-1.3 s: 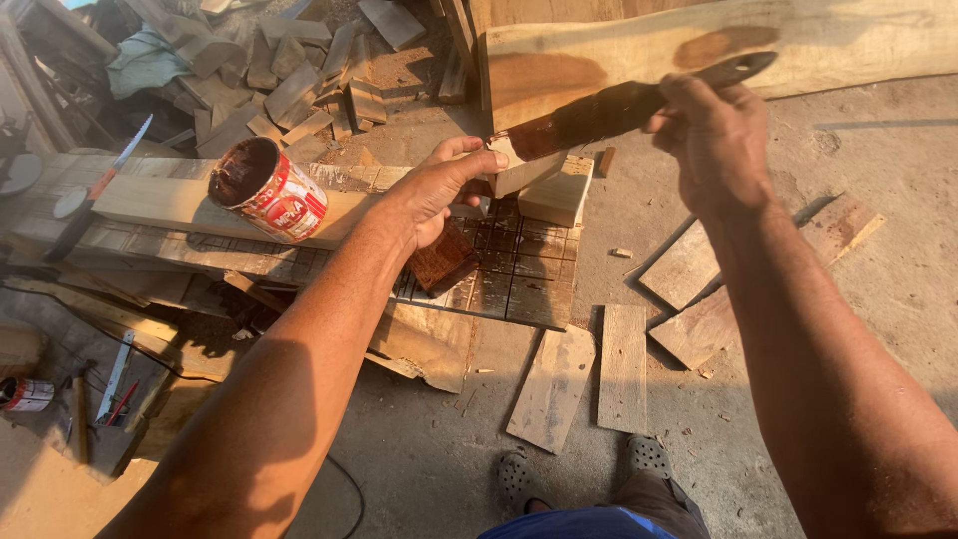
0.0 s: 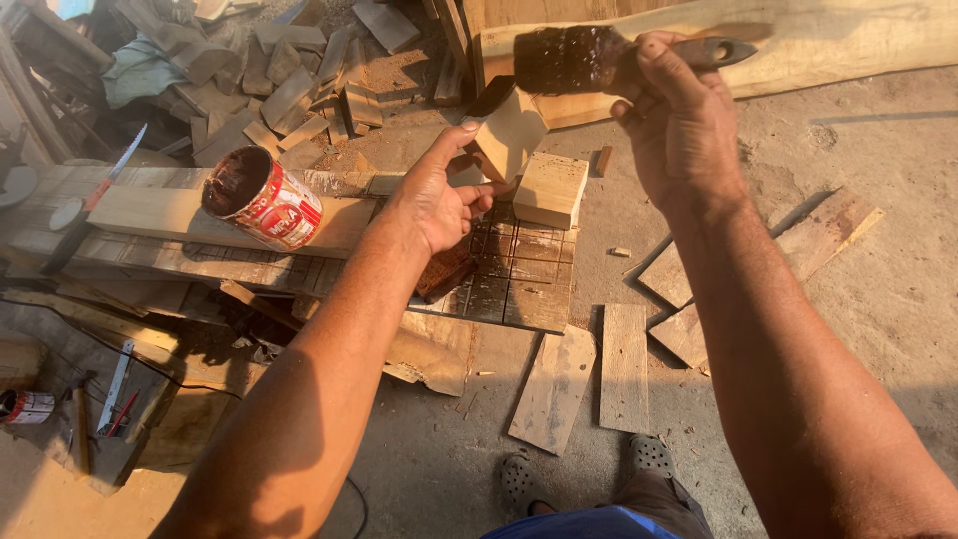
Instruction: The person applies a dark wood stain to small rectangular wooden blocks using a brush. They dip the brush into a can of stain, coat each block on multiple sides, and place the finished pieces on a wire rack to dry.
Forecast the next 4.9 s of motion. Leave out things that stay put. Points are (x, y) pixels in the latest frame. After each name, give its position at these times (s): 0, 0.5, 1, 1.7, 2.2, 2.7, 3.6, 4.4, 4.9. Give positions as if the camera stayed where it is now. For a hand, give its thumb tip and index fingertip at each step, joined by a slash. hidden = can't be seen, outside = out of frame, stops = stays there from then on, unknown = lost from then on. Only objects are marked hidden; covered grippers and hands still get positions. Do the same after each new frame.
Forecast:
dark-handled paintbrush: (629, 60) (616, 85) (640, 97) (633, 98) (650, 111) (682, 129) (691, 173) (631, 175) (659, 76)
partly stained wooden block: (504, 130) (515, 118) (513, 104) (507, 147) (534, 164) (532, 164) (529, 160) (522, 160) (534, 160)
left hand: (469, 128)/(492, 151) (479, 124)/(501, 138) (494, 121)/(497, 138) (514, 168)/(461, 107) (521, 199)/(498, 95) (538, 180)/(509, 93) (498, 153)/(492, 143) (496, 160)/(490, 160) (506, 158)/(500, 158)
right hand: (647, 62)/(646, 67) (636, 82)/(637, 87) (644, 84)/(650, 85) (665, 74)/(668, 80) (653, 106)/(649, 115) (691, 123)/(686, 130) (704, 170)/(703, 177) (648, 168)/(647, 173) (662, 80)/(656, 73)

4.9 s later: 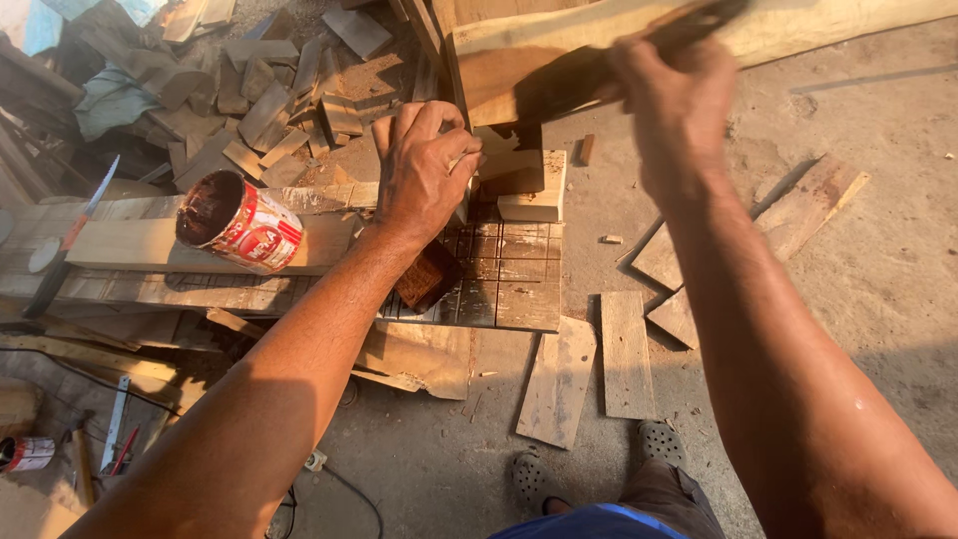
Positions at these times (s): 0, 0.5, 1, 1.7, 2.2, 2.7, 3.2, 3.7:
dark-handled paintbrush: (626, 60) (613, 162) (655, 137) (620, 60) (572, 54) (609, 59) (678, 165) (616, 153)
left hand: (481, 156)/(475, 157) (484, 160)/(475, 159) (489, 164)/(476, 156) (503, 185)/(468, 134) (497, 181)/(474, 139) (514, 181)/(472, 145) (484, 201)/(525, 91) (500, 204)/(493, 117)
right hand: (629, 64)/(622, 57) (635, 153)/(635, 158) (662, 130)/(656, 136) (639, 42)/(633, 44) (575, 25)/(574, 26) (615, 39)/(617, 33) (686, 155)/(683, 155) (641, 142)/(640, 152)

